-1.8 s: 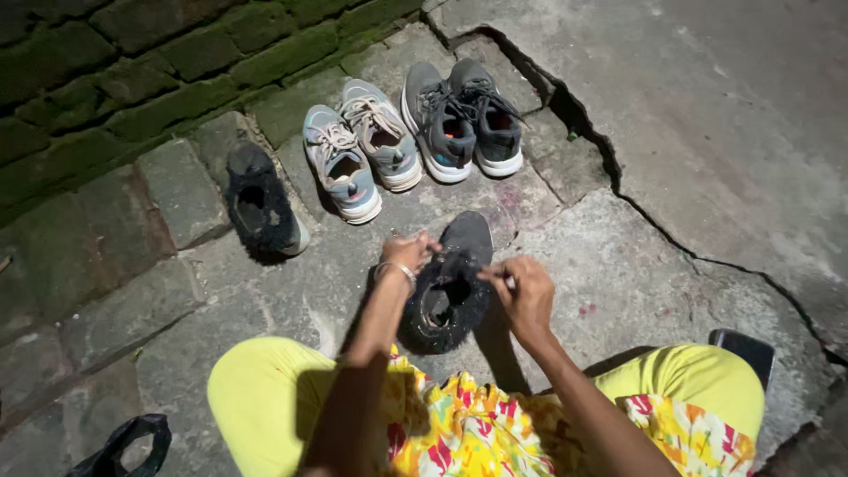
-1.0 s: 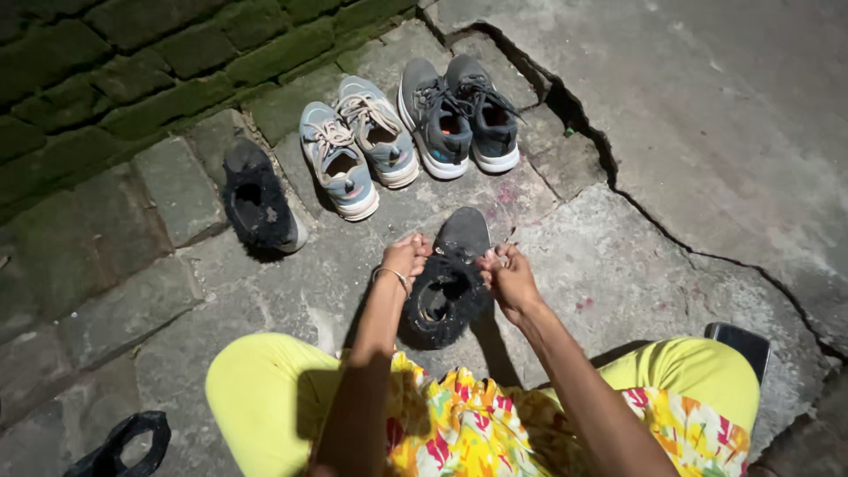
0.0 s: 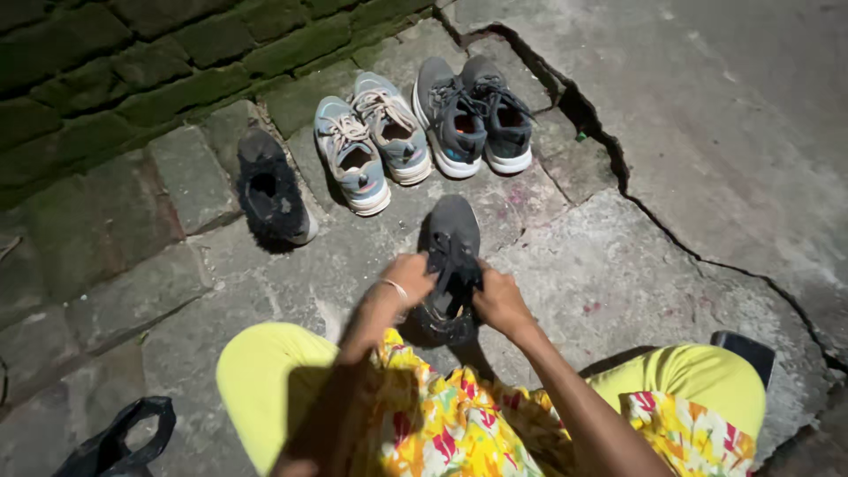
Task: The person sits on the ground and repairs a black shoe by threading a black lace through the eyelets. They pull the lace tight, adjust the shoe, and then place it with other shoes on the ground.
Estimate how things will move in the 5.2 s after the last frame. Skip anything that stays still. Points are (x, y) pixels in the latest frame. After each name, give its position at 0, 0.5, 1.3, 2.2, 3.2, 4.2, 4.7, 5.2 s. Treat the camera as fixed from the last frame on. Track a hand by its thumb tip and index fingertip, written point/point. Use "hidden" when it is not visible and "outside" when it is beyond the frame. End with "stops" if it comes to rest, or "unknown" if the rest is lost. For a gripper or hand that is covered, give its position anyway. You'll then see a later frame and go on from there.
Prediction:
black fur-trimmed shoe: (450, 270) (423, 254) (402, 243) (307, 180) (291, 163) (301, 171) (306, 177) (299, 169)
black fur-trimmed shoe: (272, 189) (277, 186) (291, 183) (257, 200) (239, 182) (244, 187) (247, 194) (239, 186)
left hand: (438, 275)/(427, 268) (316, 239)/(281, 195) (324, 251)/(321, 221) (298, 243)/(286, 221) (290, 210)/(272, 192) (305, 202)/(281, 166) (305, 216)/(294, 174) (292, 206)/(284, 169)
right hand: (476, 288)/(474, 260) (462, 283)/(455, 242) (453, 277)/(438, 230) (354, 193)/(334, 165) (333, 215)/(323, 180) (388, 175)/(373, 166) (378, 197)/(391, 172) (369, 204)/(378, 171)

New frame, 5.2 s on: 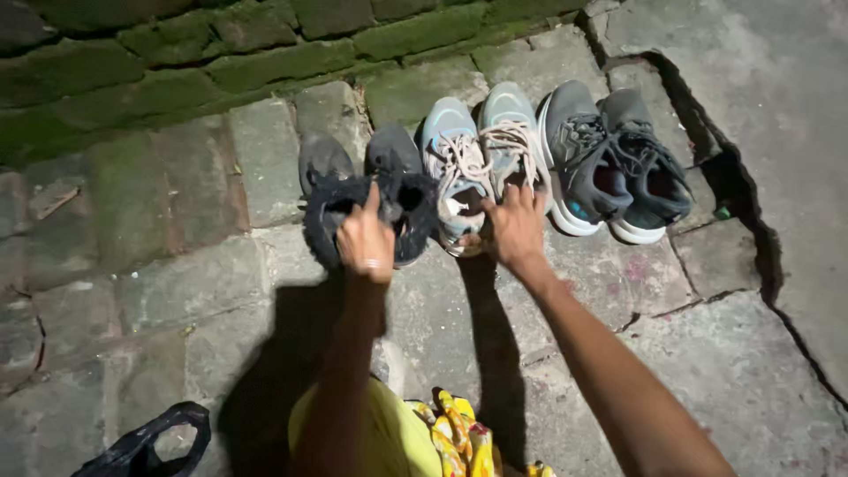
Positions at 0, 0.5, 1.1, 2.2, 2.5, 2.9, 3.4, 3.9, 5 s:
black fur-trimmed shoe: (401, 193) (421, 199) stops
black fur-trimmed shoe: (331, 203) (350, 211) stops
dark grey sneaker: (582, 156) (582, 156) (574, 182) (592, 242) (581, 225) (574, 223) (585, 227) (578, 223) (569, 221)
light blue sneaker: (514, 152) (531, 162) stops
left hand: (379, 225)/(379, 182) (431, 194)/(417, 171) (611, 191)/(593, 144) (670, 170)/(681, 166) (582, 207)/(613, 192) (565, 208)/(572, 206) (586, 182)/(616, 150) (565, 201)/(566, 200) (572, 185)/(581, 195)
right hand: (465, 241)/(483, 203) (593, 202)/(611, 191) (632, 179)/(629, 161) (659, 202)/(640, 171) (665, 217)/(658, 209) (690, 250)/(740, 235) (605, 239)/(618, 224) (617, 237)/(620, 227) (642, 209)/(628, 206)

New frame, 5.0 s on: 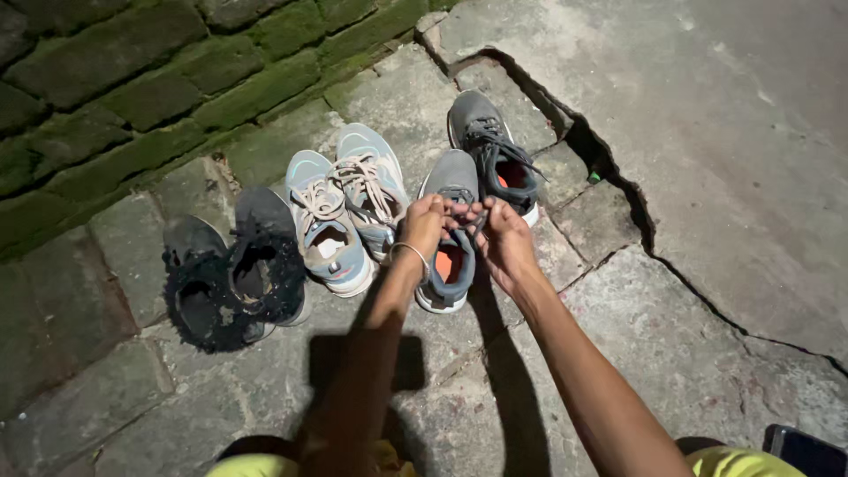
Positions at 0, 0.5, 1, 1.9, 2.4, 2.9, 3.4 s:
dark grey sneaker: (447, 231) (443, 234) (446, 236) (453, 232) (455, 230) (442, 170) (433, 168)
left hand: (440, 196)/(454, 203) (443, 197)/(450, 179) (448, 208)/(450, 206) (444, 192)/(441, 203) (433, 204)/(420, 215) (453, 216)/(442, 212) (452, 239)/(456, 188)
right hand: (498, 204)/(487, 204) (469, 204)/(464, 196) (473, 203)/(466, 196) (494, 216)/(503, 221) (508, 245)/(521, 250) (488, 214)/(489, 210) (493, 201)/(513, 179)

